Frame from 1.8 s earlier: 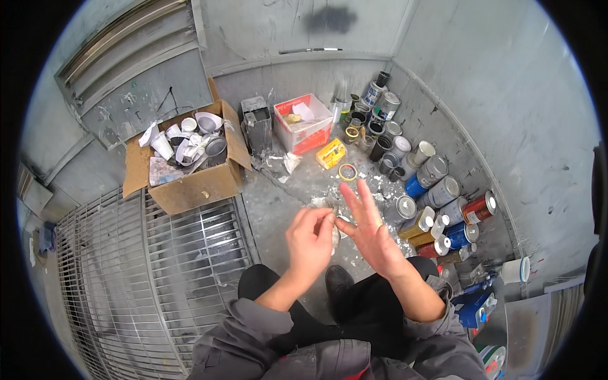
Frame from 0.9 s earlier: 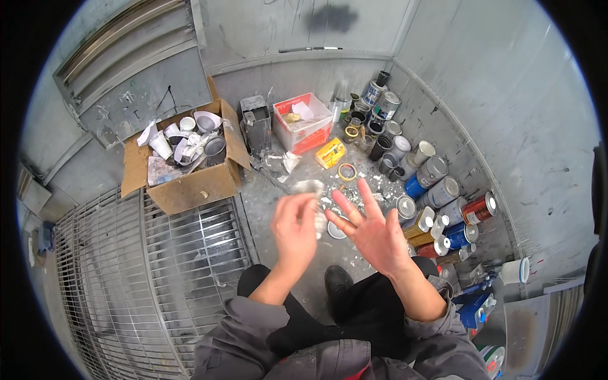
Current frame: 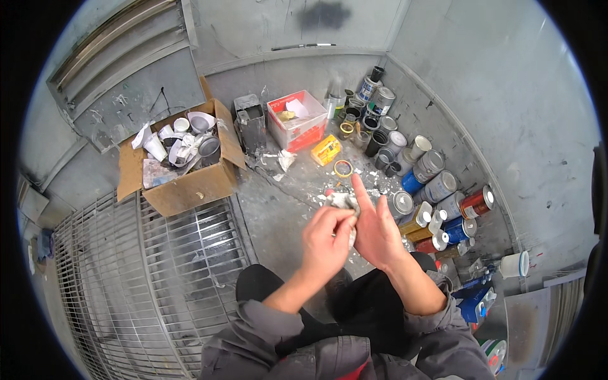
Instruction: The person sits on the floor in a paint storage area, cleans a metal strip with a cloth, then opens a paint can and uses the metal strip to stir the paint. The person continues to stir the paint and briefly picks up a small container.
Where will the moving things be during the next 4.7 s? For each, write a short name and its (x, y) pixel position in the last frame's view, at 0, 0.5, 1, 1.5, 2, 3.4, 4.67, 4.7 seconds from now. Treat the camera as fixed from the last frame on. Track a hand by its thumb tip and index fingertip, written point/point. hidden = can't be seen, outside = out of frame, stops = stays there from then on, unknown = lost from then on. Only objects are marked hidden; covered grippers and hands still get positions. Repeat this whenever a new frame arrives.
stained white cloth: (344, 205) (334, 196) (318, 173) (334, 199) (368, 207) (283, 282) (300, 221) (303, 224)
left hand: (351, 218)/(350, 214) (333, 201)/(331, 197) (315, 175)/(316, 172) (337, 211)/(337, 207) (364, 226)/(360, 215) (303, 253)/(302, 256) (292, 211)/(293, 205) (284, 209)/(285, 205)
right hand: (387, 196)/(350, 178) (371, 216)/(347, 184) (399, 199)/(337, 195) (396, 196)/(344, 182) (408, 208)/(362, 198) (324, 254)/(295, 261) (388, 220)/(329, 224) (390, 220)/(328, 224)

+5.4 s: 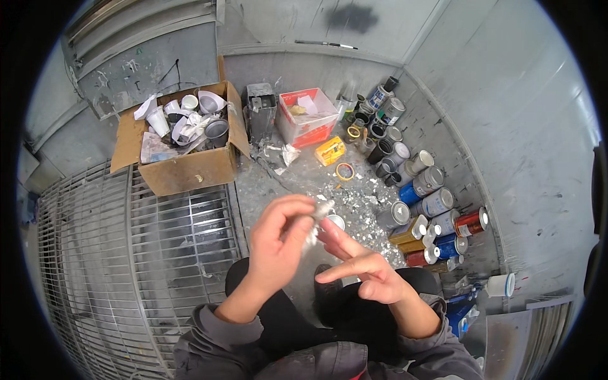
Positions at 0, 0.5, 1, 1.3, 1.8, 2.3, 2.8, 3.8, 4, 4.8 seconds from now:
stained white cloth: (318, 217) (333, 223) (320, 212) (315, 237) (329, 248) (313, 240) (327, 251) (328, 230) (346, 223) (352, 225)
left hand: (307, 220)/(308, 207) (330, 237)/(335, 229) (308, 215)/(309, 209) (301, 217)/(311, 213) (316, 238)/(318, 224) (308, 234)/(313, 219) (326, 247)/(323, 237) (320, 227)/(330, 213) (340, 233)/(348, 222) (265, 210)/(309, 202)
right hand: (363, 291)/(323, 274) (345, 301)/(320, 282) (346, 309)/(325, 289) (349, 234)/(340, 215) (350, 229)/(346, 220) (334, 265)/(319, 255) (339, 276)/(323, 285) (400, 211)/(340, 204) (380, 220)/(335, 205) (362, 227)/(351, 223)

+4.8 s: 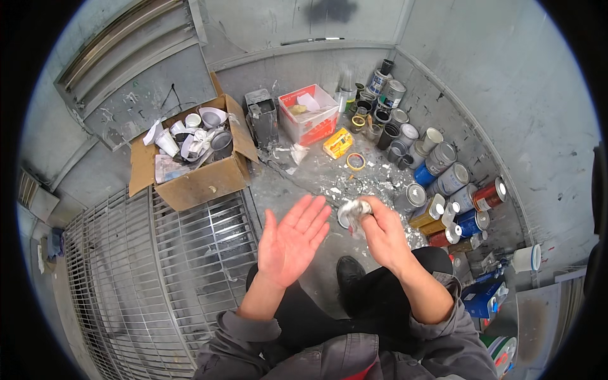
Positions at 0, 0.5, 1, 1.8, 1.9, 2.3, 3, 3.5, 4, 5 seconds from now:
stained white cloth: (354, 212) (339, 247) (334, 222) (342, 211) (348, 205) (375, 201) (348, 214) (327, 180) (344, 146) (333, 139)
left hand: (268, 207)/(309, 195) (283, 214)/(327, 198) (269, 221)/(302, 188) (273, 217)/(314, 191) (277, 217)/(318, 193) (327, 236)/(367, 218) (331, 231)/(334, 224) (321, 183)/(315, 170) (321, 136)/(324, 133) (323, 139)/(317, 134)
right hand: (364, 213)/(354, 210) (341, 246)/(343, 249) (335, 231)/(343, 210) (346, 218)/(345, 201) (352, 217)/(353, 198) (380, 210)/(381, 195) (352, 201)/(349, 220) (338, 195)/(334, 174) (359, 127)/(357, 139) (343, 140)/(335, 138)

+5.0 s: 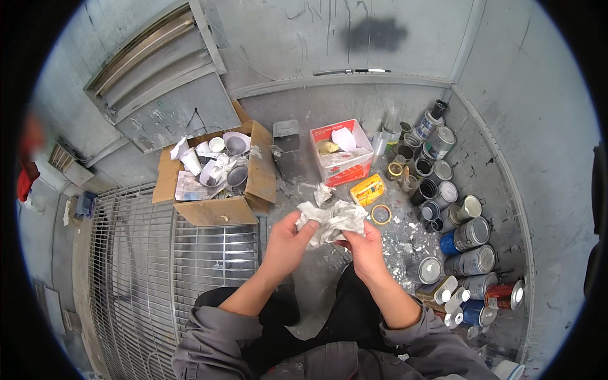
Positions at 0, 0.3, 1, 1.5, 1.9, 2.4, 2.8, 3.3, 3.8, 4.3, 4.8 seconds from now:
stained white cloth: (332, 221) (346, 222) (333, 219) (331, 215) (324, 225) (328, 228) (321, 230) (316, 207) (318, 221) (310, 226) (299, 215)
left hand: (316, 223)/(315, 213) (318, 235)/(331, 221) (326, 237)/(320, 217) (307, 217)/(310, 209) (302, 215)/(308, 209) (318, 221)/(321, 204) (317, 217)/(322, 206) (296, 208)/(321, 214) (312, 218)/(317, 209) (318, 224)/(317, 216) (287, 209)/(289, 199)
right hand: (343, 224)/(338, 217) (346, 220)/(343, 213) (338, 223)/(332, 219) (356, 213)/(350, 202) (340, 218)/(340, 200) (349, 210)/(347, 197) (333, 230)/(324, 224) (329, 230)/(323, 216) (352, 228)/(352, 206) (323, 227)/(324, 218) (313, 201)/(310, 196)

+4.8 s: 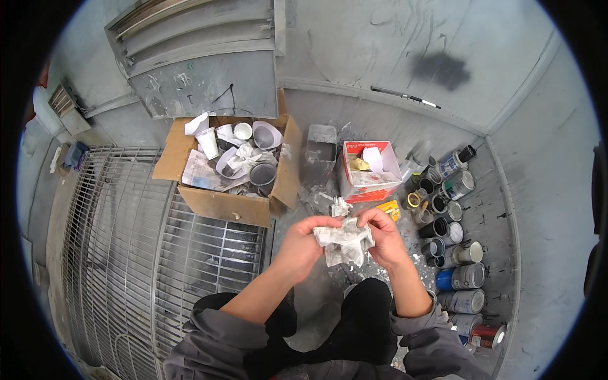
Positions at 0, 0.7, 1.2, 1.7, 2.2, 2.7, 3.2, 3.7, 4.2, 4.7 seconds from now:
stained white cloth: (344, 241) (345, 277) hidden hidden hidden hidden hidden hidden hidden hidden
perforated metal strip: hidden (320, 161) (323, 142) (331, 146) (342, 125) (328, 151) (321, 147) (327, 129) (329, 151) (340, 139)
left hand: (333, 233)/(337, 223) (341, 269)/(334, 269) (318, 269)/(321, 267) (328, 270)/(330, 270) (330, 269)/(333, 268) (329, 274)/(330, 273) (334, 273)/(336, 274) (331, 273)/(334, 273) (329, 277)/(331, 278) (334, 278)/(335, 277)
right hand: (359, 228)/(360, 223) (332, 161)/(334, 148) (330, 128)/(336, 130) (338, 134)/(342, 141) (369, 99)/(375, 108) (332, 140)/(339, 143) (329, 133)/(335, 139) (349, 103)/(361, 111) (335, 142)/(342, 146) (365, 116)/(365, 122)

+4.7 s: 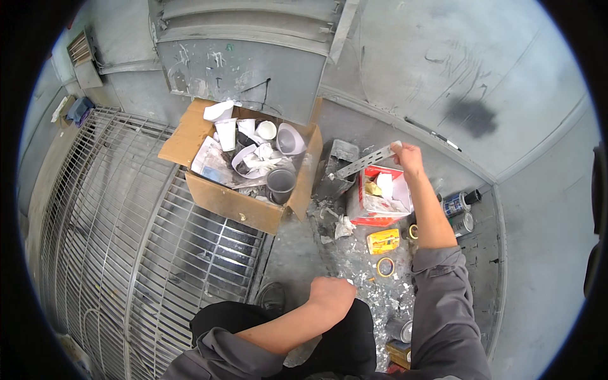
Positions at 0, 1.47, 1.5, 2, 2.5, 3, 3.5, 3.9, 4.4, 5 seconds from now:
perforated metal strip: (364, 162) (345, 176) (345, 176) (348, 177) (365, 149) (346, 164) (341, 169) (355, 162) (364, 154) (337, 171)
crumpled white paper scrap: (344, 227) (349, 157) (350, 156) (343, 168) (343, 168) hidden hidden hidden hidden hidden
left hand: (338, 300)/(338, 299) (321, 321)/(320, 322) (322, 321)/(322, 320) (326, 321)/(328, 321) (330, 308)/(329, 310) (330, 313)/(330, 315) (330, 317)/(331, 320) (337, 313)/(334, 316) (332, 313)/(330, 313) (332, 316)/(333, 317)
right hand: (391, 144)/(389, 150) (353, 168)/(356, 164) (353, 161)/(357, 157) (353, 181)/(354, 178) (388, 134)/(398, 137) (354, 160)/(357, 160) (347, 166)/(350, 167) (376, 146)/(379, 151) (386, 141)/(392, 143) (344, 166)/(344, 164)

